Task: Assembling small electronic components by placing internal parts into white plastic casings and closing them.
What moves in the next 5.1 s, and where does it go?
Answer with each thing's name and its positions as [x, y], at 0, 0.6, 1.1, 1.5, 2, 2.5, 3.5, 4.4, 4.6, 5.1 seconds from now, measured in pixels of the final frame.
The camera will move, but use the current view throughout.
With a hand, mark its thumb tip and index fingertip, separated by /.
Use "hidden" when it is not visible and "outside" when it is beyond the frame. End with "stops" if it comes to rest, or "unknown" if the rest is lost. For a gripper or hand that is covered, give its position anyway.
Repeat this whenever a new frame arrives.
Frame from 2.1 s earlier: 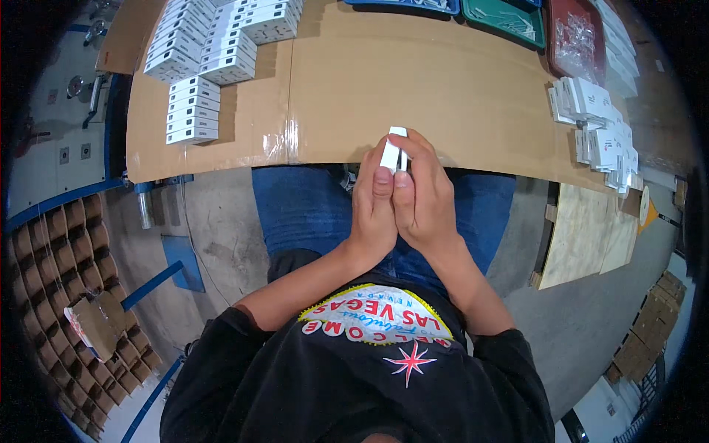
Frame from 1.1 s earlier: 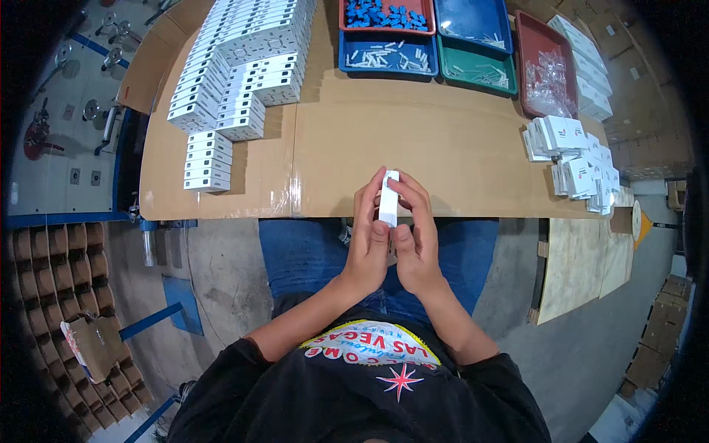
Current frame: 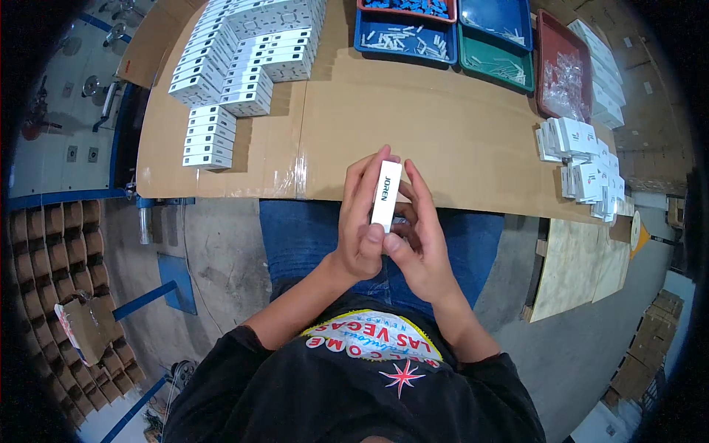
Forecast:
small white printed box: [385, 195] [385, 210] [367, 205] [376, 208] [387, 226] [378, 205] [377, 207] [381, 196] [363, 194] [345, 189]
left hand: [373, 237]/[377, 146] [369, 255]/[390, 165] [314, 222]/[377, 164] [334, 154]/[393, 166] [352, 174]/[403, 191] [347, 165]/[390, 169] [385, 216]/[370, 168] [345, 193]/[384, 179] [313, 181]/[362, 155] [296, 170]/[351, 155]
right hand: [384, 236]/[407, 168] [373, 252]/[401, 172] [363, 258]/[391, 178] [368, 250]/[384, 173] [370, 266]/[370, 200] [371, 247]/[384, 179] [382, 231]/[383, 181] [375, 243]/[395, 174] [357, 257]/[387, 175] [329, 270]/[377, 170]

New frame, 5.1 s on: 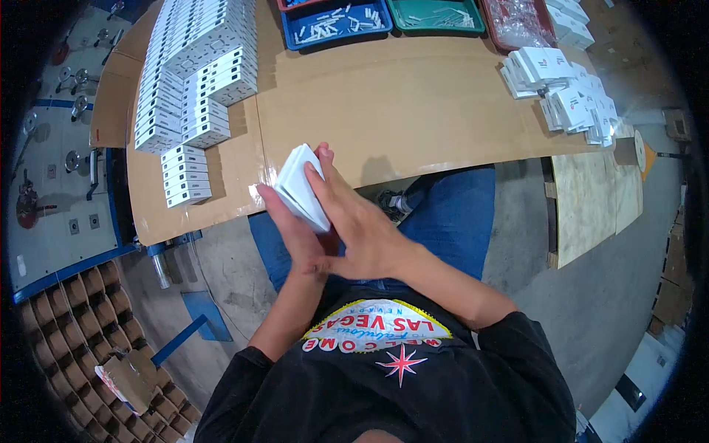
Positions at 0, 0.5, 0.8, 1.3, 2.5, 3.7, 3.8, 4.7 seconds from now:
small white printed box: [302, 187] [331, 199] [331, 175] [329, 186] [323, 195] [301, 205] [306, 204] [297, 196]
left hand: [252, 184]/[307, 153] [276, 159]/[346, 157] [333, 185]/[297, 147] [333, 204]/[310, 150] [285, 186]/[320, 152] [264, 180]/[305, 151] [270, 176]/[308, 154] [260, 176]/[321, 157]
right hand: [308, 269]/[321, 160] [349, 225]/[336, 176] [345, 206]/[341, 160] [342, 212]/[326, 164] [329, 232]/[322, 166] [298, 254]/[275, 186] [304, 248]/[277, 183] [296, 225]/[288, 173]

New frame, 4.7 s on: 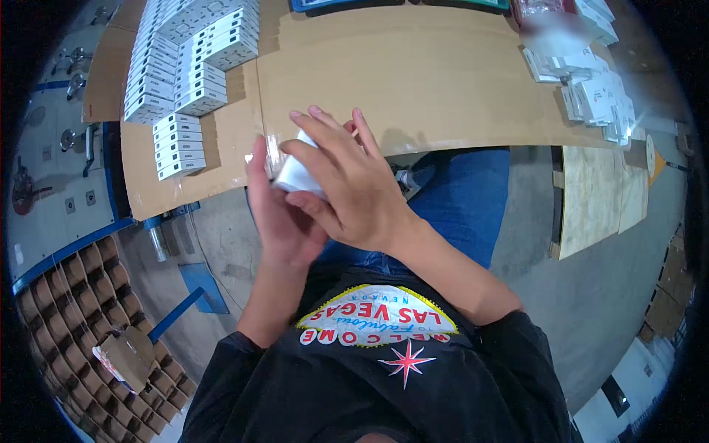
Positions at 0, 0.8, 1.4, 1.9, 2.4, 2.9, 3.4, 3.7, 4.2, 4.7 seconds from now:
small white printed box: [299, 168] [321, 174] [320, 165] [318, 182] [315, 192] [317, 175] [338, 172] [334, 182] [337, 187] [344, 168]
left hand: [257, 146]/[328, 125] [313, 228]/[313, 135] [283, 206]/[311, 121] [264, 232]/[315, 138] [273, 231]/[310, 143] [268, 206]/[315, 136] [292, 171]/[329, 124] [341, 202]/[322, 132] [311, 158]/[331, 137] [354, 220]/[306, 136]
right hand: [297, 201]/[289, 143] [340, 225]/[311, 161] [319, 208]/[337, 130] [319, 214]/[330, 143] [318, 223]/[334, 145] [322, 206]/[336, 133] [334, 200]/[324, 146] [342, 201]/[325, 159] [336, 191]/[325, 146] [338, 188]/[334, 135]

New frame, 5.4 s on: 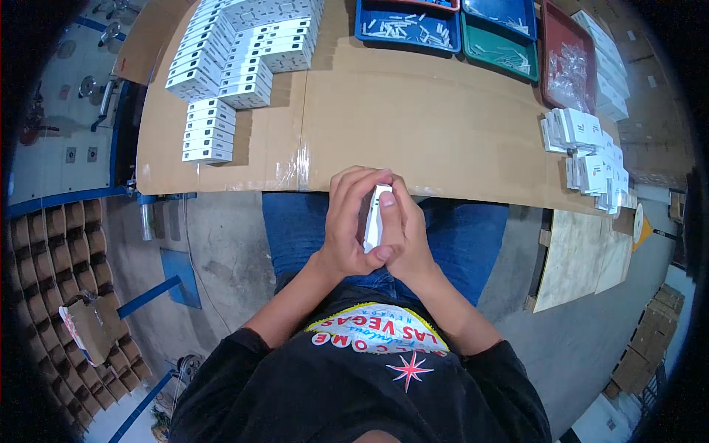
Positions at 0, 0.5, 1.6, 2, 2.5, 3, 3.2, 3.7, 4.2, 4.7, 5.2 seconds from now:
small white printed box: [374, 218] [367, 223] [386, 172] [380, 190] [375, 199] [372, 197] [372, 198] [372, 198] [368, 194] [368, 190] [380, 196]
left hand: [398, 246]/[382, 177] [377, 248]/[371, 191] [406, 230]/[366, 138] [382, 217]/[371, 148] [388, 229]/[372, 154] [379, 211]/[364, 160] [374, 209]/[363, 161] [363, 185]/[374, 162] [358, 183]/[375, 173] [372, 192]/[363, 158] [389, 213]/[376, 169]
right hand: [384, 193]/[374, 181] [381, 199]/[367, 182] [395, 179]/[389, 166] [376, 218]/[382, 199] [374, 211]/[385, 161] [375, 209]/[378, 165] [376, 210]/[378, 165] [370, 233]/[387, 163] [370, 227]/[369, 180] [383, 224]/[382, 180] [385, 234]/[387, 172]

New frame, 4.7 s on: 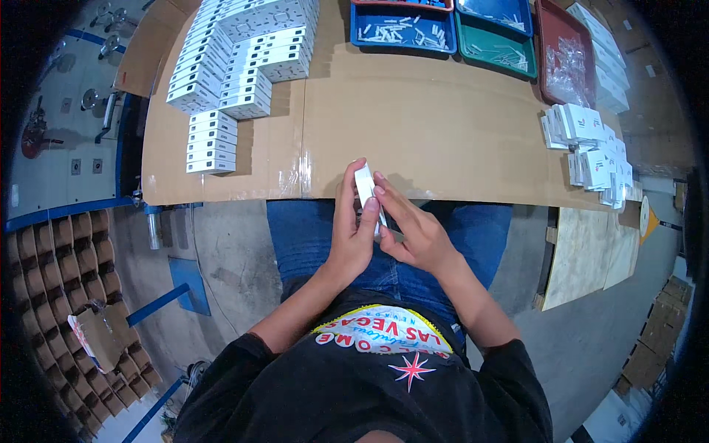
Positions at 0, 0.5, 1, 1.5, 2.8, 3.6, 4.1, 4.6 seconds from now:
small white printed box: [368, 195] [381, 200] [381, 200] [374, 204] [398, 236] [400, 245] [385, 201] [389, 196]
left hand: [372, 197]/[363, 164] [390, 218]/[376, 174] [389, 232]/[370, 177] [386, 246]/[356, 175] [403, 278]/[399, 214] [402, 284]/[398, 224] [361, 173]/[393, 175] [362, 177]/[396, 179]
right hand: [384, 228]/[381, 185] [387, 239]/[386, 177] [381, 239]/[390, 172] [371, 240]/[372, 189] [411, 254]/[405, 196] [413, 242]/[405, 206] [400, 245]/[411, 180] [400, 230]/[403, 185]

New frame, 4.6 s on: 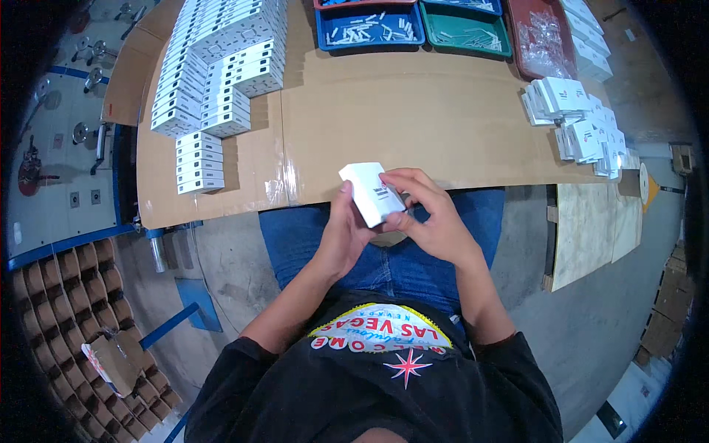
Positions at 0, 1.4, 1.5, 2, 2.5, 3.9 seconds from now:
small white printed box: [372, 194] [378, 206] [378, 205] [375, 207] [374, 201] [365, 179]
left hand: [343, 179]/[379, 176] [358, 189]/[389, 188] [358, 190]/[388, 188] [356, 192]/[387, 188] [355, 191]/[390, 194] [358, 168]/[360, 162]
right hand: [386, 226]/[385, 181] [379, 233]/[372, 190] [379, 234]/[371, 189] [381, 227]/[367, 195] [380, 213]/[376, 172] [443, 151]/[456, 137]

